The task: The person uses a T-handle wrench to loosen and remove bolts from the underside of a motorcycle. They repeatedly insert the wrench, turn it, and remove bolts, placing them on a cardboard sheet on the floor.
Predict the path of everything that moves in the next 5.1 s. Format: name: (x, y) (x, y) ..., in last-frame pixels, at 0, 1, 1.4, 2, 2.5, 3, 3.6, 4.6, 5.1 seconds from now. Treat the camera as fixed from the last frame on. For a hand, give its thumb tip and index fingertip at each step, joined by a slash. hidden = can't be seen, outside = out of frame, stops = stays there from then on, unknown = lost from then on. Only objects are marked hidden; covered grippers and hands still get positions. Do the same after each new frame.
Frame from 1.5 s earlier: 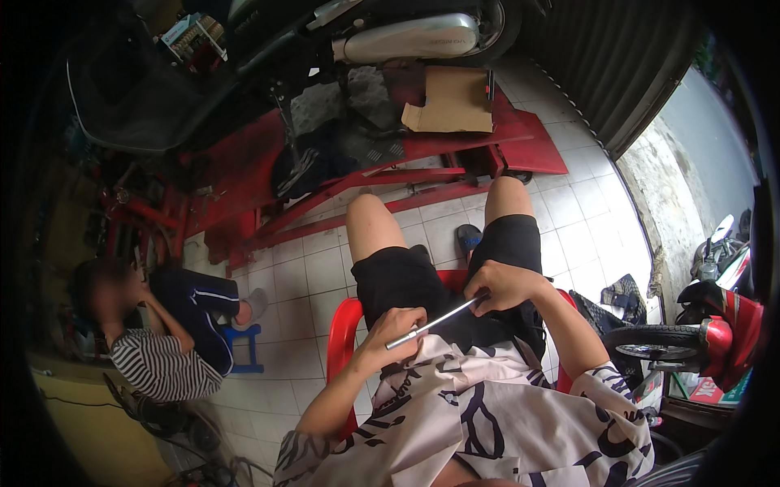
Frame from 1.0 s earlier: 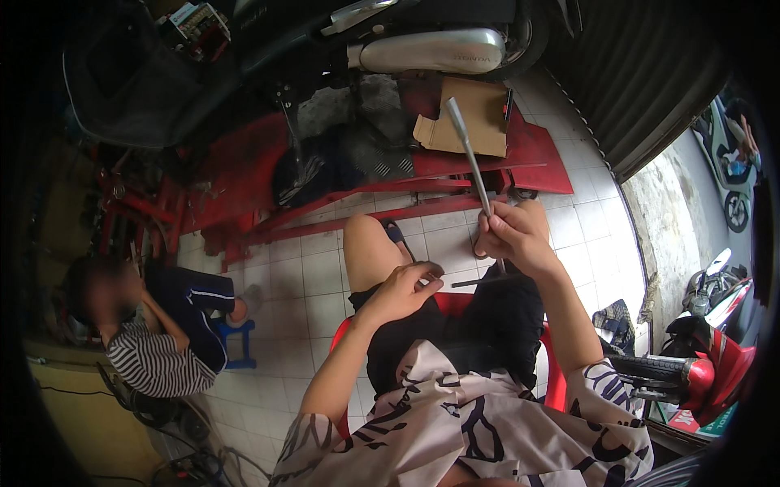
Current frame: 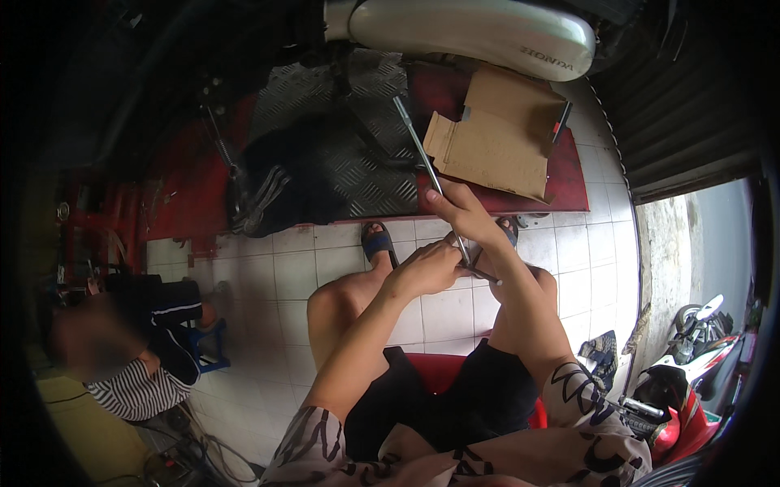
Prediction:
metal T-handle wrench: (436, 185) (398, 145) (397, 146) (353, 166) (356, 163) (351, 156) (335, 158) (348, 152) (344, 149)
left hand: (462, 270)/(456, 261) (451, 241)/(427, 243) (451, 246)/(423, 254) (344, 260)/(385, 264) (345, 266)/(385, 262) (363, 267)/(398, 269) (295, 269)/(377, 270) (338, 230)/(341, 239) (359, 282)/(312, 253)
right hand: (427, 192)/(428, 199) (395, 139)/(376, 118) (392, 143)/(373, 121) (358, 143)/(351, 117) (361, 137)/(345, 130) (361, 151)/(368, 188) (340, 154)/(344, 190) (350, 165)/(348, 197) (340, 149)/(343, 173)

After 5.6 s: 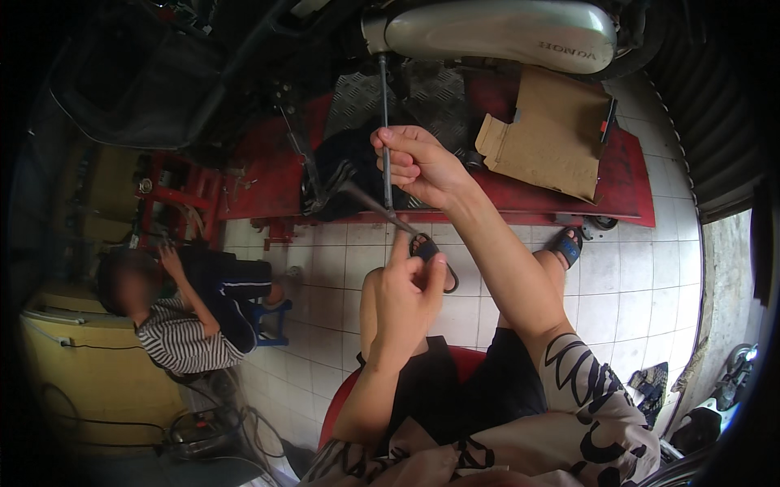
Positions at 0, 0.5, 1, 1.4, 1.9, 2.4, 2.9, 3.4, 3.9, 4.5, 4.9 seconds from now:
metal T-handle wrench: (385, 136) (387, 138) (396, 136) (392, 136) (391, 136) (395, 138) (392, 141) (403, 139) (414, 134) stops
left hand: (439, 257)/(399, 217) (468, 262)/(423, 199) (440, 252)/(380, 216) (447, 256)/(428, 210) (385, 226)/(373, 216) (455, 269)/(431, 226) (475, 257)/(434, 198) (442, 243)/(396, 201) (464, 258)/(429, 218) (481, 254)/(437, 193) (487, 265)/(438, 200)
right hand: (384, 131)/(379, 146) (389, 128)/(383, 142) (397, 117)/(389, 129) (393, 118)/(384, 128) (397, 151)/(388, 168) (395, 132)/(394, 156) (395, 131)/(392, 149) (407, 122)/(402, 139) (416, 112)/(409, 130) (414, 108)/(403, 124) (416, 103)/(404, 120)

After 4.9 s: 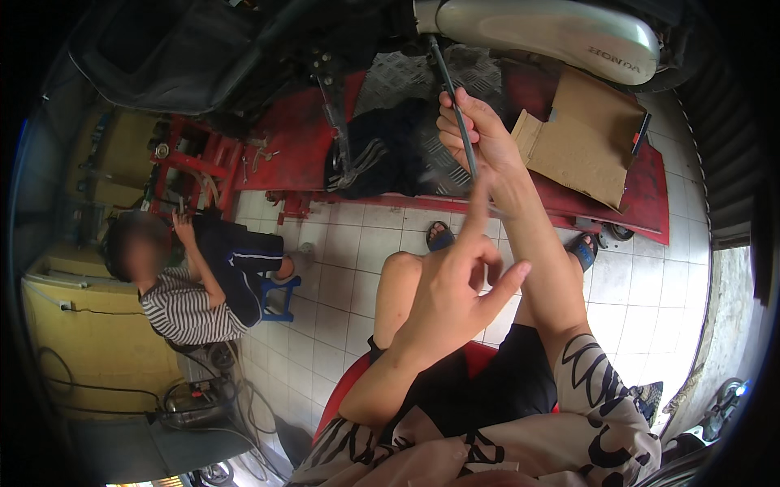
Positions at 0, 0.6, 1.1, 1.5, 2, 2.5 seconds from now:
metal T-handle wrench: (459, 118) (515, 155) (576, 174) (603, 174) (546, 166) (511, 139)
small steel bolt: hidden hidden hidden (520, 138) (571, 158) (571, 158)
left hand: (523, 262)/(480, 190) (463, 129)/(477, 131) (407, 41)/(413, 37) (525, 134)/(527, 129) (539, 172)/(548, 183) (519, 225)/(503, 248)
right hand: (462, 88)/(448, 103) (517, 153)/(519, 174) (576, 173)/(576, 195) (603, 162)/(601, 180) (545, 145)/(543, 166) (511, 124)/(510, 148)

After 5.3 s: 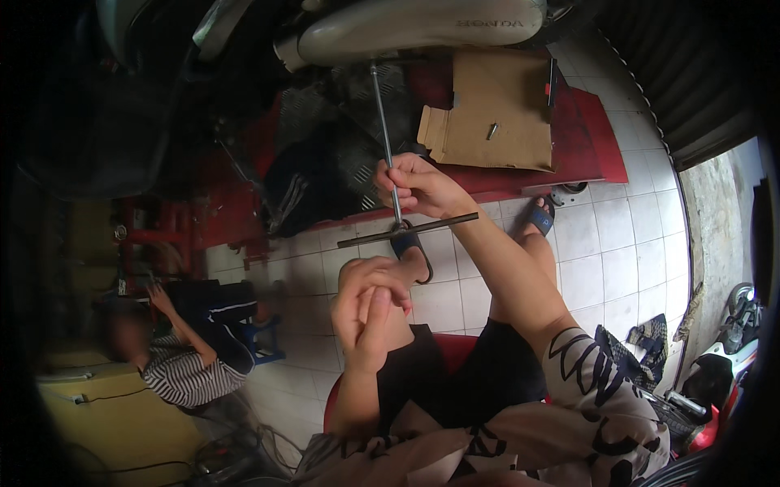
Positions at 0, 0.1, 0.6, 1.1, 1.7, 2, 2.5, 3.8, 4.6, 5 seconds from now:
metal T-handle wrench: (386, 146) (388, 145) (398, 144) (389, 144) (385, 146) (388, 144) (388, 141) (394, 146) (392, 152) (458, 140)
left hand: (378, 261)/(394, 241) (381, 261)/(360, 237) (437, 253)/(395, 212) (439, 247)/(414, 212) (424, 234)/(432, 230) (445, 241)/(445, 225) (455, 248)/(401, 205) (464, 267)/(436, 217) (433, 249)/(401, 215) (355, 156)/(359, 147)
right hand: (396, 170)/(396, 192) (394, 164)/(395, 185) (403, 144)/(400, 164) (394, 142)/(389, 157) (392, 141)/(382, 156) (396, 172)/(391, 187) (392, 155)/(390, 175) (397, 136)/(385, 148) (386, 141)/(387, 162) (455, 113)/(457, 130)

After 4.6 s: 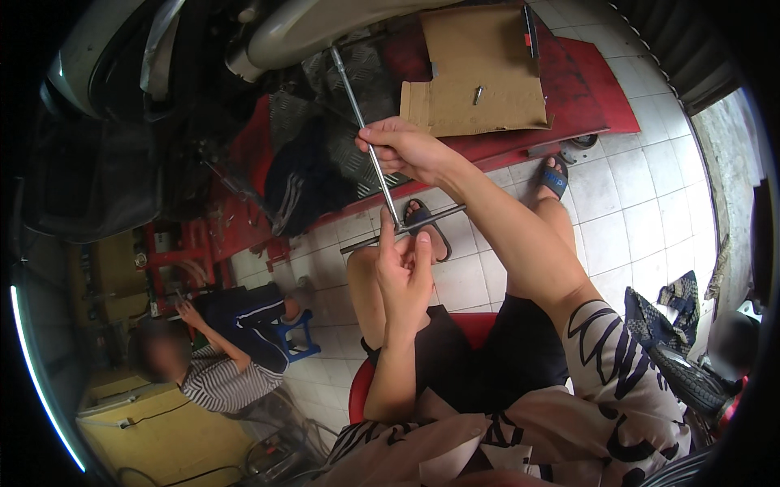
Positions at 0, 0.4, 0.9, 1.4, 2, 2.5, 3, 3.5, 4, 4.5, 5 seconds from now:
metal T-handle wrench: (368, 140) (438, 115) (480, 103) (471, 105) (482, 99) (435, 115) (425, 113) (423, 113) (427, 112) (447, 109) (437, 109)
small steel bolt: hidden hidden hidden (327, 51) (352, 61) hidden hidden hidden hidden hidden hidden
left hand: (426, 235)/(389, 203) (330, 153)/(335, 142) (332, 51)/(320, 48) (330, 52)/(335, 50) (351, 70)/(354, 67) (460, 128)/(446, 127) (452, 131)/(441, 131) (450, 134)/(443, 133) (455, 133)/(447, 132) (453, 127)/(445, 127) (454, 127)/(447, 123)
right hand: (360, 130)/(366, 151) (430, 87)/(434, 104) (477, 79)/(478, 95) (468, 82)/(469, 98) (479, 76)/(479, 93) (425, 101)/(436, 127) (417, 101)/(428, 126) (414, 100)/(427, 126) (419, 93)/(430, 121) (431, 79)/(443, 100) (433, 99)/(445, 126)

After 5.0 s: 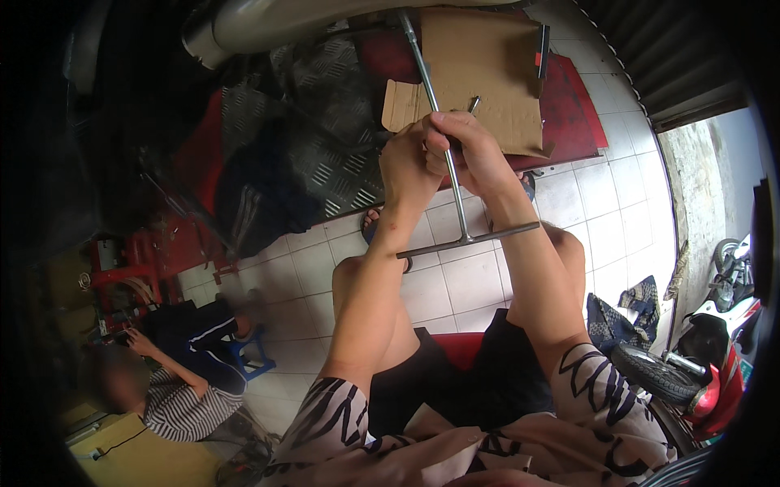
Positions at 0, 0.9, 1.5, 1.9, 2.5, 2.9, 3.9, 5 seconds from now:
metal T-handle wrench: (440, 127) (458, 124) (464, 126) (454, 125) (447, 129) (443, 122) (437, 134) (431, 137)
left hand: (446, 144)/(437, 138) (452, 143)/(442, 140) (438, 140)/(437, 140) (422, 129)/(421, 126) (491, 241)/(475, 230) (493, 238)/(499, 233) (449, 257)/(432, 229) (467, 273)/(417, 232)
right hand: (435, 114)/(447, 147) (455, 93)/(468, 128) (452, 89)/(470, 124) (446, 84)/(457, 119) (433, 88)/(443, 124) (458, 138)/(450, 161) (440, 129)/(433, 154) (443, 142)/(432, 168)

